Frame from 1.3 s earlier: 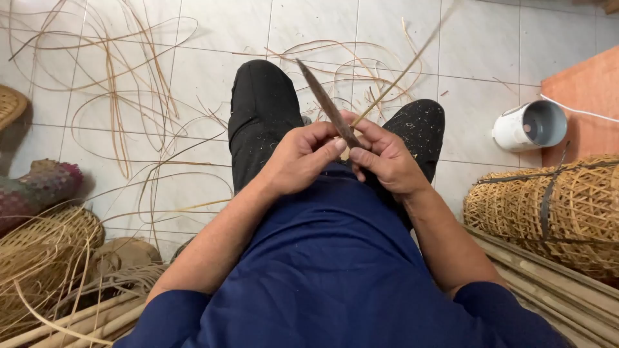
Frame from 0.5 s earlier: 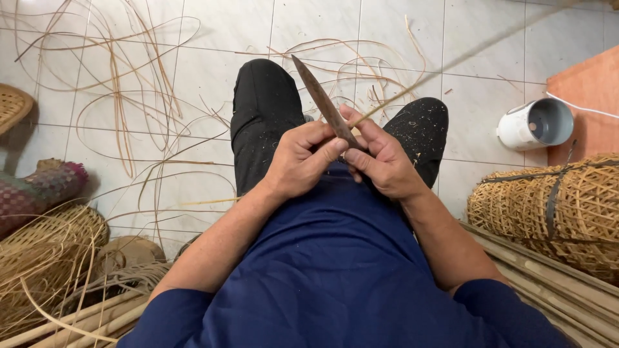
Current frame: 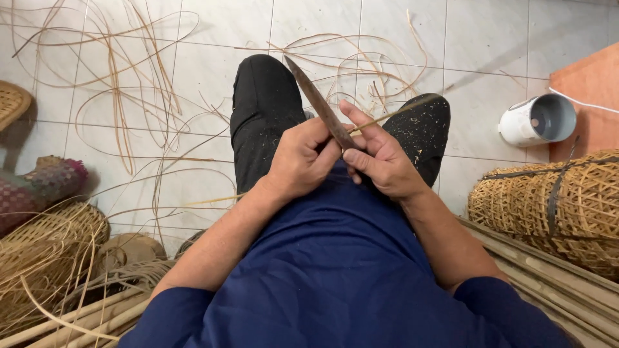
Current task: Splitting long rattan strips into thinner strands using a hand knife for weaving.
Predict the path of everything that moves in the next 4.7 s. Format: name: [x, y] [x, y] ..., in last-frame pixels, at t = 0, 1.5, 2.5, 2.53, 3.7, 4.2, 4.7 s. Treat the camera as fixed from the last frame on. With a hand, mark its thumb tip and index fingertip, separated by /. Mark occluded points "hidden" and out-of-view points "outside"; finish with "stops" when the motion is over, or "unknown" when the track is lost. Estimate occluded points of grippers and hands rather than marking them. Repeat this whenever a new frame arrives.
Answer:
knife with black handle: [338, 130] [344, 125] [346, 126] [346, 126] [371, 127] [380, 109] [429, 86]
left hand: [344, 134]/[348, 142] [364, 146]/[370, 143] [340, 139]/[343, 141] [342, 139]/[344, 139] [345, 141]/[351, 133] [339, 135]/[344, 126] [336, 133]/[340, 123]
right hand: [344, 153]/[342, 102] [350, 154]/[343, 103] [347, 151]/[351, 100] [347, 152]/[350, 100] [357, 131]/[366, 137] [358, 133]/[366, 128] [406, 93]/[407, 97]

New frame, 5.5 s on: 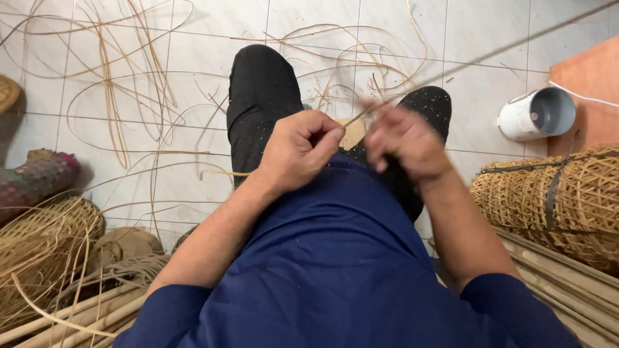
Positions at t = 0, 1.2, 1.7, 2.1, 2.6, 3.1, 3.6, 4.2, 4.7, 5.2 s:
knife with black handle: [372, 121] [382, 105] [420, 100] [448, 96] [374, 123] [417, 105] [446, 84] [404, 109] [399, 110] [452, 87]
left hand: [337, 132]/[342, 134] [338, 129]/[336, 133] [338, 131]/[341, 137] [336, 132]/[342, 134] [341, 137]/[342, 139] [337, 136]/[339, 140] [336, 141]/[334, 149] [339, 135]/[339, 138] [347, 131]/[338, 137] [339, 136]/[333, 140]
right hand: [373, 136]/[362, 101] [382, 130]/[368, 97] [428, 121]/[400, 85] [455, 120]/[422, 78] [384, 145]/[372, 112] [416, 118]/[404, 82] [453, 94]/[438, 56] [405, 124]/[392, 82] [401, 127]/[384, 85] [462, 85]/[442, 55]

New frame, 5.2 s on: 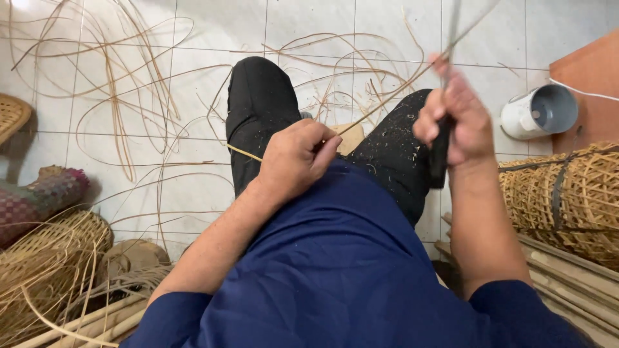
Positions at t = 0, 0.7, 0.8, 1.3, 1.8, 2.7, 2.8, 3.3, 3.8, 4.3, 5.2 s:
knife with black handle: [445, 89] [346, 136] [351, 134] [342, 130] [340, 126] [342, 130] [341, 129] [343, 133] [342, 134] [343, 129] [352, 132]
long rattan strip: [354, 124] [359, 125] [362, 126] [353, 118] [352, 113] [354, 113] [353, 112] [356, 120] [353, 116] [351, 114] [350, 111]
left hand: [334, 141]/[329, 145] [339, 142]/[340, 149] [346, 140]/[343, 151] [358, 138]/[359, 147] [346, 133]/[348, 138] [340, 142]/[351, 149] [341, 134]/[348, 148] [346, 137]/[346, 158] [341, 142]/[350, 146] [345, 133]/[350, 139] [330, 126]/[339, 127]
right hand: [454, 87]/[433, 57] [363, 158]/[347, 120] [369, 156]/[352, 118] [353, 150]/[345, 104] [347, 148]/[350, 101] [348, 149]/[358, 92] [345, 148]/[361, 91] [340, 153]/[355, 121] [347, 152]/[356, 120] [346, 149]/[352, 116] [365, 163]/[361, 109]

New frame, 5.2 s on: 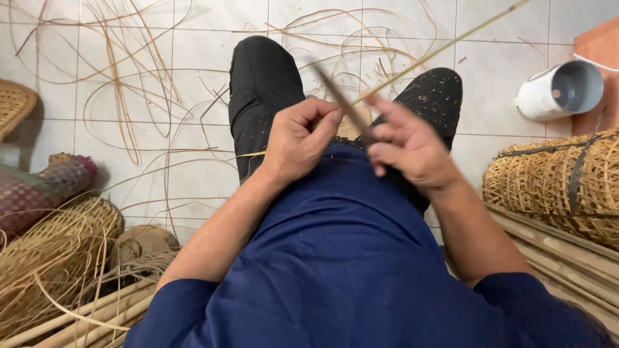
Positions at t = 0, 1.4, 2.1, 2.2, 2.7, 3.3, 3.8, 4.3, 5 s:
knife with black handle: [359, 123] [389, 100] [354, 126] [354, 129] [351, 126] [355, 122] [367, 115] [433, 98] [359, 126]
long rattan strip: [358, 101] [358, 107] [356, 101] [356, 105] [359, 104] [361, 110] [359, 103] [359, 110] [367, 120]
left hand: [337, 116]/[346, 117] [341, 123]/[354, 118] [345, 131]/[355, 126] [345, 128]/[353, 131] [351, 123]/[352, 135] [340, 124]/[346, 120] [339, 119]/[349, 112] [337, 126]/[348, 121] [345, 131]/[349, 134]
right hand: [372, 155]/[369, 98] [389, 119]/[389, 83] [363, 151]/[369, 97] [365, 155]/[371, 101] [362, 151]/[373, 94] [364, 147]/[361, 96] [376, 142]/[373, 90] [434, 109]/[423, 67] [371, 152]/[360, 109]

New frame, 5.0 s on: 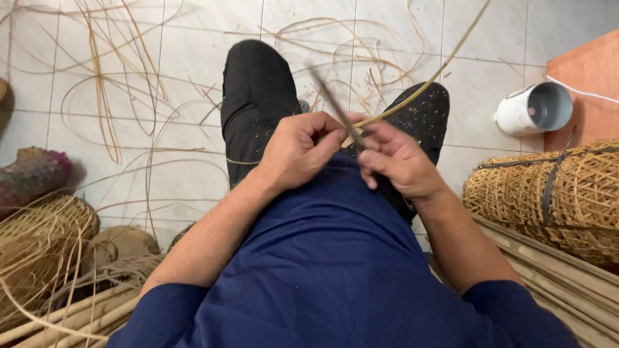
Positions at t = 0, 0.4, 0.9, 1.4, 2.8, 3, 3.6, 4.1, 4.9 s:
knife with black handle: [352, 130] [411, 108] [417, 112] [467, 70] [342, 129] [440, 77] [354, 122] [409, 93] [342, 120]
long rattan strip: [360, 125] [355, 125] [353, 115] [353, 121] [352, 114] [351, 121] [346, 113] [352, 115] [352, 106]
left hand: [338, 135]/[341, 139] [333, 137]/[337, 142] [335, 126]/[335, 132] [332, 134]/[328, 139] [333, 129]/[330, 139] [332, 136]/[331, 144] [330, 127]/[337, 129] [336, 125]/[341, 122] [345, 123]/[349, 130]
right hand: [363, 156]/[353, 114] [409, 125]/[399, 80] [421, 118]/[410, 83] [477, 68]/[464, 36] [355, 152]/[336, 113] [446, 80]/[434, 49] [364, 137]/[349, 105] [413, 90]/[396, 61] [352, 140]/[348, 92]

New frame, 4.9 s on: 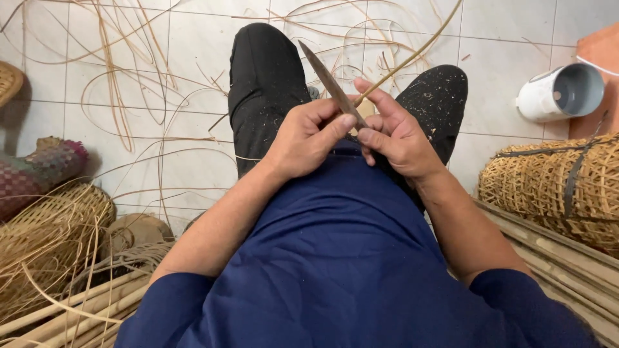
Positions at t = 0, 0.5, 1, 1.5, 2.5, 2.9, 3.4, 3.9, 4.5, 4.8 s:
knife with black handle: [351, 113] [352, 109] [400, 88] [349, 108] [390, 103] [400, 104] [400, 99] [399, 83] [393, 77] [399, 78]
long rattan strip: [362, 99] [361, 93] [358, 89] [359, 94] [360, 116] [365, 113] [355, 99] [356, 94] [359, 104] [363, 105]
left hand: [354, 116]/[359, 123] [349, 113]/[348, 124] [339, 103]/[351, 96] [356, 113]/[348, 128] [350, 120]/[358, 113] [352, 119]/[358, 114] [337, 107]/[342, 99] [338, 110]/[343, 105] [344, 123]/[343, 122] [353, 118]/[352, 122]
right hand: [361, 134]/[358, 84] [356, 130]/[358, 91] [393, 104]/[395, 79] [358, 131]/[357, 96] [365, 118]/[365, 112] [373, 106]/[371, 103] [399, 118]/[392, 94] [403, 95]/[386, 54] [373, 97]/[373, 72] [374, 98]/[379, 77]

